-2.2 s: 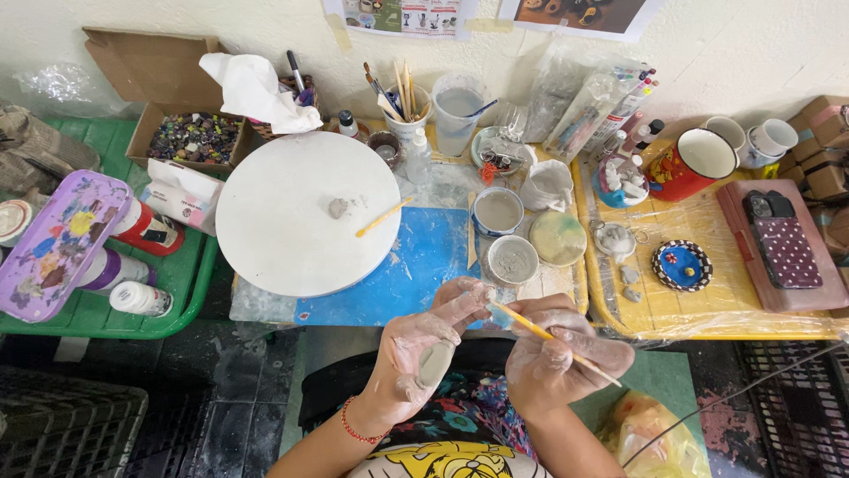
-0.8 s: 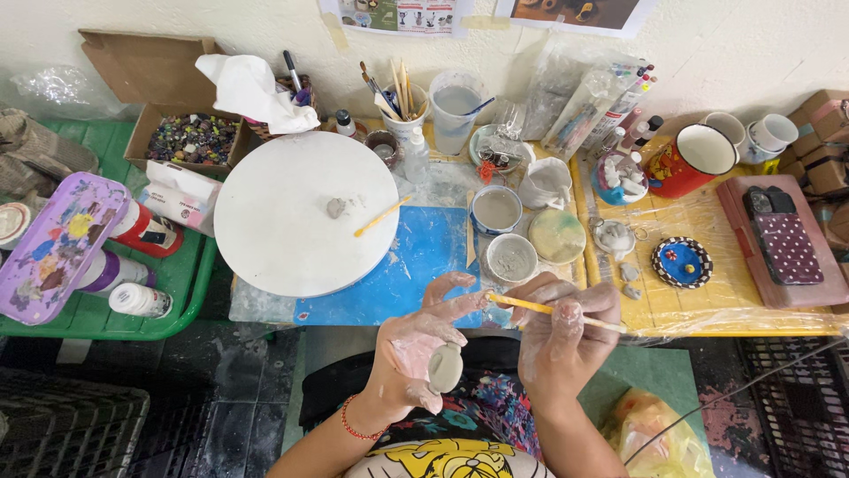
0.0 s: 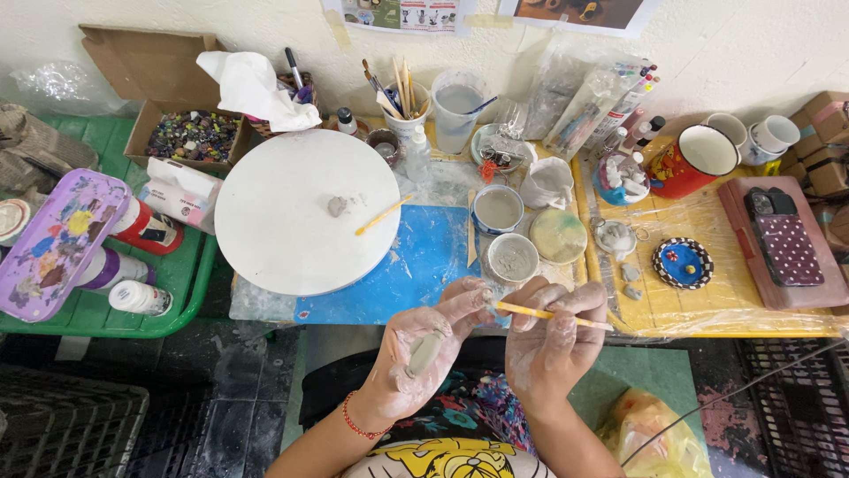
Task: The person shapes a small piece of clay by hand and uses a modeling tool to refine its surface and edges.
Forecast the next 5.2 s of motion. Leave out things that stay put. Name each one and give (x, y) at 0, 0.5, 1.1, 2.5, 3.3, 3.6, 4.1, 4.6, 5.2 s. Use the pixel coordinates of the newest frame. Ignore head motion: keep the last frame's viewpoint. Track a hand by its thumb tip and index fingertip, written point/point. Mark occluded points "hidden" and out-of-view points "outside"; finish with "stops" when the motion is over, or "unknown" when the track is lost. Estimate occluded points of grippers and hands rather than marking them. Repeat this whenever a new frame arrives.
small gray clay disc: (424, 355) (424, 359) (440, 370) (453, 389) (440, 377) (427, 371) (430, 373) (435, 378) (428, 376)
long yellow-handled modeling tool: (552, 316) (555, 321) (558, 321) (572, 343) (560, 343) (556, 336) (548, 356) (551, 344) (549, 335)
left hand: (396, 381)/(446, 332) (396, 383)/(449, 339) (424, 414)/(462, 350) (449, 438)/(466, 364) (426, 428)/(458, 357) (404, 396)/(452, 351) (409, 404)/(450, 349) (422, 423)/(456, 356) (403, 402)/(454, 350)
right hand: (567, 316)/(564, 313) (564, 319)/(566, 313) (581, 314)/(569, 312) (587, 348)/(588, 335) (562, 347)/(579, 332) (556, 340)/(572, 325) (545, 361)/(566, 342) (546, 351)/(564, 333) (540, 337)/(560, 323)

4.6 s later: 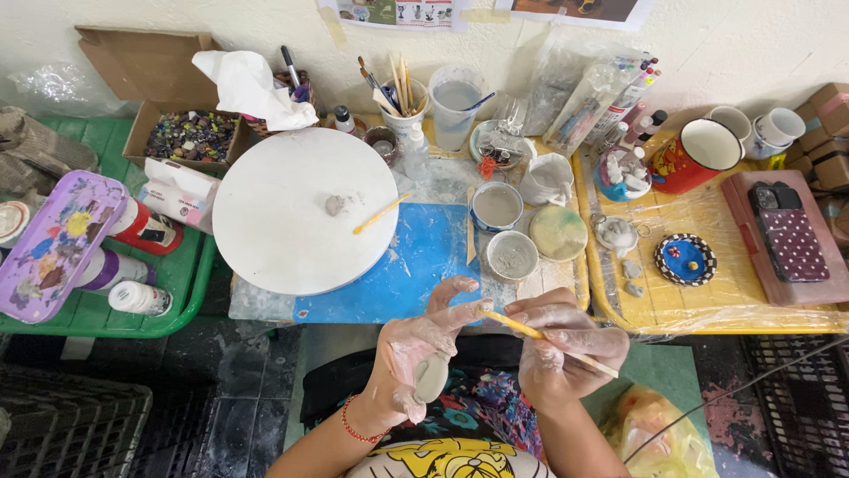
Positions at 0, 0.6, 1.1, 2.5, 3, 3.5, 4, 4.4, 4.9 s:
small gray clay disc: (431, 377) (424, 375) (424, 373) (423, 368) (407, 352) (418, 363) (425, 365) (430, 367) (431, 316)
long yellow-handled modeling tool: (549, 343) (547, 334) (578, 336) (555, 327) (553, 342) (560, 336) (564, 337) (562, 333) (564, 231)
left hand: (418, 422)/(453, 354) (399, 401)/(451, 349) (405, 406)/(450, 347) (396, 375)/(453, 350) (381, 378)/(437, 335) (392, 381)/(447, 346) unknown
right hand: (544, 349)/(563, 331) (538, 335)/(559, 321) (574, 338)/(587, 322) (563, 326)/(564, 319) (549, 342)/(560, 327) (550, 337)/(565, 324) (553, 337)/(574, 323) (552, 333)/(575, 320) (555, 231)/(565, 227)

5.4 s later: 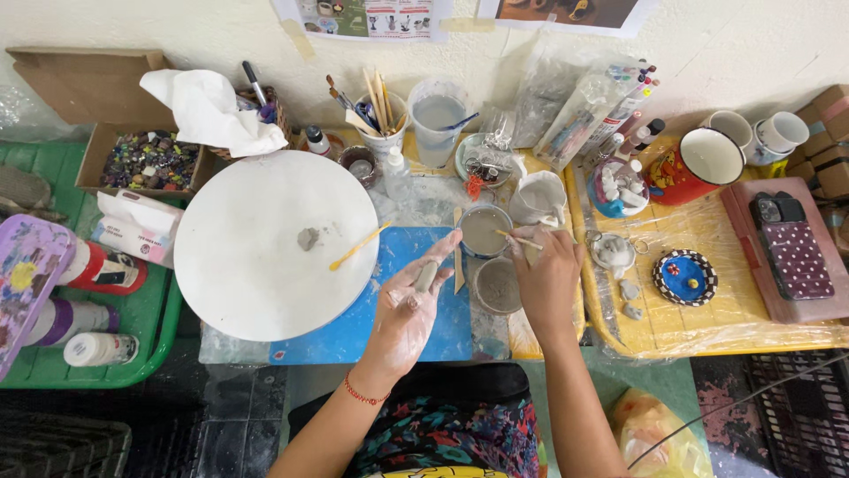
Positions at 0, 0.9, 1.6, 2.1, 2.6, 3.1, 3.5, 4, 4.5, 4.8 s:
small gray clay disc: (426, 276) (500, 195) (489, 205) (466, 164) (440, 144) (461, 161) (463, 163) (485, 179) (463, 155) (459, 157)
long yellow-handled modeling tool: (519, 240) (646, 179) (627, 180) (611, 169) (594, 168) (596, 155) (605, 155) (601, 146) (588, 146) (592, 149)
left hand: (416, 299)/(442, 257) (479, 225)/(531, 187) (472, 229)/(518, 192) (441, 180)/(490, 153) (419, 159)/(467, 128) (438, 174)/(490, 152) (445, 177)/(491, 156) (475, 207)/(504, 166) (446, 171)/(490, 144) (434, 171)/(484, 146)
right hand: (511, 243)/(514, 234) (674, 172)/(652, 184) (641, 173)/(633, 181) (613, 160)/(624, 166) (597, 159)/(610, 160) (600, 146)/(600, 154) (610, 141)/(612, 150) (618, 137)/(604, 155) (598, 135)/(593, 150) (603, 142)/(601, 149)

